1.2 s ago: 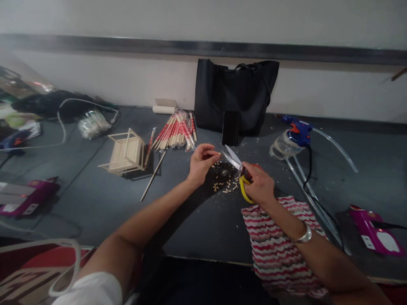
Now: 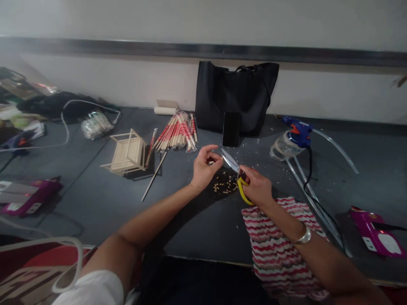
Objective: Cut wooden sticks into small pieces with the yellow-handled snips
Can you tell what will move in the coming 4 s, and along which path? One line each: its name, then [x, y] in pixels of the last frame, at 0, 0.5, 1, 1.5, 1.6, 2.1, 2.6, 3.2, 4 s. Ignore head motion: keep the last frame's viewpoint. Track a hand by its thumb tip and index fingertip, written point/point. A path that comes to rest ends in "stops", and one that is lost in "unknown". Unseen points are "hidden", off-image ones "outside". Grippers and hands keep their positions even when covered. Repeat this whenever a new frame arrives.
yellow and red handled scissors: [240, 173] [251, 167] [251, 165] stops
small wooden stick piece: [221, 156] [210, 155] hidden hidden hidden hidden hidden hidden hidden
left hand: [221, 161]/[217, 148] [208, 157]/[211, 155] [213, 159]/[218, 158] [222, 163]/[226, 163] [225, 163]/[229, 164] [236, 155]/[240, 160] [227, 166]/[228, 167] [229, 184]/[228, 185] [232, 188]/[228, 190]
right hand: [242, 179]/[236, 167] [247, 168]/[248, 159] stops

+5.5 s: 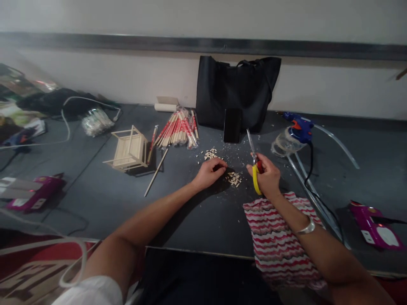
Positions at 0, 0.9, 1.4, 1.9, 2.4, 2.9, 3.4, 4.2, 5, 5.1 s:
yellow and red handled scissors: [255, 162] [255, 162] [254, 163] [253, 162] [252, 162] [252, 163] [251, 163] [245, 169] [239, 172] [239, 172]
small wooden stick piece: hidden hidden hidden hidden hidden hidden hidden [229, 162] [221, 158] [220, 158]
left hand: [223, 168]/[226, 168] [223, 177]/[231, 182] [226, 178]/[232, 183] [230, 178]/[233, 180] [232, 179]/[236, 178] [235, 181]/[233, 182] [238, 185]/[233, 185] [231, 162]/[227, 165] [225, 160]/[219, 156] [225, 161]/[218, 155]
right hand: [247, 165]/[250, 155] [247, 165]/[249, 155] [247, 165]/[249, 154] [246, 165]/[248, 154] [245, 166]/[247, 154] [245, 165]/[247, 155] [244, 166]/[246, 156] [239, 170]/[240, 160] [242, 177]/[234, 163] [242, 177]/[235, 163]

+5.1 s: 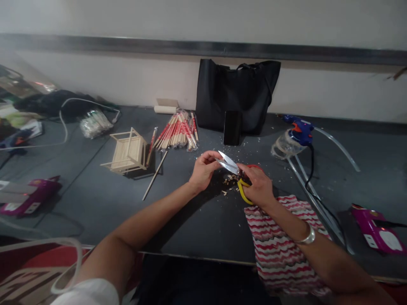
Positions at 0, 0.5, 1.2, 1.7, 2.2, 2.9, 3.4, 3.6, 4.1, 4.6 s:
yellow and red handled scissors: [239, 175] [240, 174] [249, 167] [240, 174] [240, 174] [240, 175] [250, 168] [254, 167] stops
left hand: [226, 164]/[219, 158] [223, 162]/[217, 152] [213, 160]/[215, 159] [226, 165]/[217, 154] [228, 168]/[217, 154] [228, 167]/[217, 154] [214, 158]/[213, 156] [211, 159]/[213, 158] [219, 164]/[221, 165] [230, 172]/[238, 174]
right hand: [243, 180]/[235, 165] [242, 179]/[236, 165] [245, 171]/[246, 159] [245, 178]/[236, 164] [244, 179]/[236, 164] [243, 180]/[235, 165] [246, 169]/[246, 161] [247, 168]/[249, 159] stops

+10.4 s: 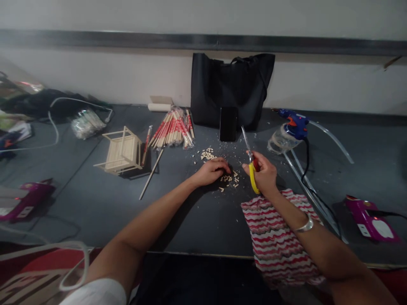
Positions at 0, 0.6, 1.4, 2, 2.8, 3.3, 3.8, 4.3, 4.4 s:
yellow and red handled scissors: [251, 161] [252, 160] [251, 160] [252, 159] [250, 161] [245, 170] stops
small wooden stick piece: hidden hidden hidden hidden hidden [234, 174] [236, 172] [236, 171] [231, 162]
left hand: [221, 171]/[229, 175] [224, 180]/[225, 181] [228, 178]/[242, 172] [235, 181]/[239, 180] [235, 184]/[233, 185] [232, 174]/[231, 177] [233, 173]/[234, 174] [236, 171]/[234, 171] [233, 164]/[229, 164]
right hand: [243, 164]/[246, 153] [244, 164]/[246, 152] [244, 164]/[246, 152] [245, 164]/[246, 151] [242, 164]/[245, 153] [236, 170]/[237, 159] stops

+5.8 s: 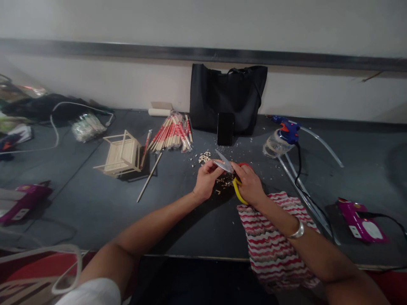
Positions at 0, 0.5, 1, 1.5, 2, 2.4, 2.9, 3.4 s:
small wooden stick piece: [222, 166] [226, 166] [220, 164] [221, 164] [221, 164] [221, 160] [217, 161] [216, 160]
left hand: [229, 167]/[224, 166] [230, 167]/[225, 168] [226, 164]/[224, 164] [226, 164]/[223, 165] [227, 163]/[222, 167] [222, 158]/[220, 163] stops

